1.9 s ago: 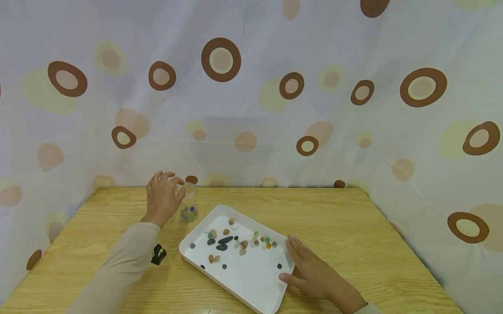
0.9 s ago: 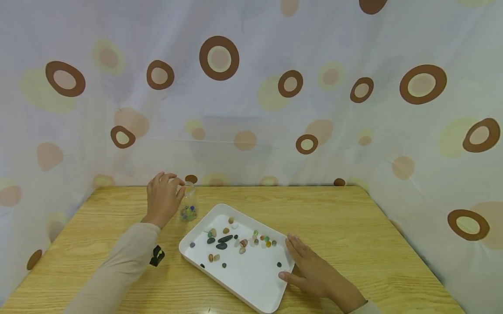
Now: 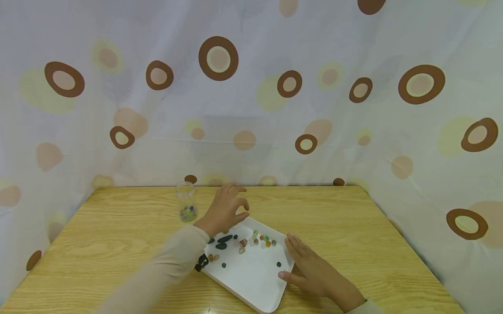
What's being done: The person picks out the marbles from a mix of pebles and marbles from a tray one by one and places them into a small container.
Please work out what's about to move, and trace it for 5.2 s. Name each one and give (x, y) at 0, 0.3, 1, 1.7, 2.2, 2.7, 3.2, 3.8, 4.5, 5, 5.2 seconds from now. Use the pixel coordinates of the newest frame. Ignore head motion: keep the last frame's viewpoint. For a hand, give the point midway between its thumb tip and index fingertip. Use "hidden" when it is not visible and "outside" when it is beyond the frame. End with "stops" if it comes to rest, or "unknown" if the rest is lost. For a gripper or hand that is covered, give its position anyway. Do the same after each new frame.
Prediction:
pale yellow-green marble: (255, 233) (255, 233) (256, 233) (255, 231) (255, 230) (239, 206) (196, 185) (184, 186) hidden hidden hidden
left hand: (254, 211) (261, 223) (262, 229) (260, 230) (262, 229) (246, 205) (206, 186) (192, 186) (192, 186) (193, 187) (204, 188)

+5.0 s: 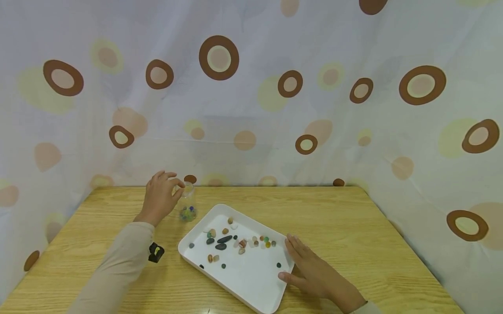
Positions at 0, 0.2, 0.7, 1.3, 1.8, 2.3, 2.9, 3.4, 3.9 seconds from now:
brownish glass marble: (256, 242) (256, 242) (256, 242) (256, 242) (257, 242) (257, 242) (253, 229) (233, 208) (202, 190)
left hand: (193, 187) (204, 188) (253, 219) (263, 241) (263, 240) (263, 241) (259, 229) (240, 208) (210, 191)

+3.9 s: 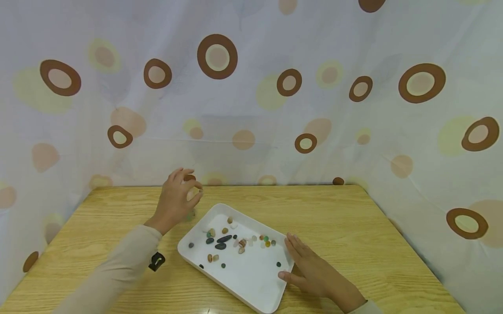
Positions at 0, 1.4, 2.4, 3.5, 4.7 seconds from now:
green glass marble: (266, 238) (266, 238) (266, 238) (267, 238) (265, 223)
left hand: (209, 191) (189, 188) (245, 204) (273, 235) (269, 223)

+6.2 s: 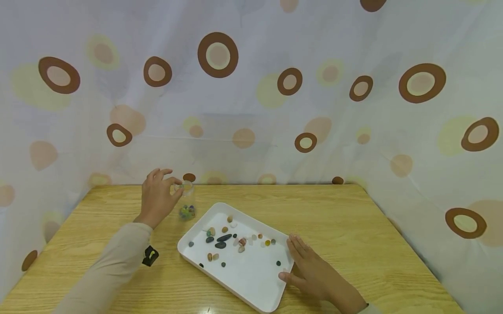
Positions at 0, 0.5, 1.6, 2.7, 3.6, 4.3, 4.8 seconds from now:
gray-brown glass marble: (273, 242) (273, 242) (273, 242) (273, 242) (277, 234) (224, 187) (190, 182)
left hand: (191, 185) (191, 185) (254, 214) (279, 238) (281, 232) (231, 189) (198, 181)

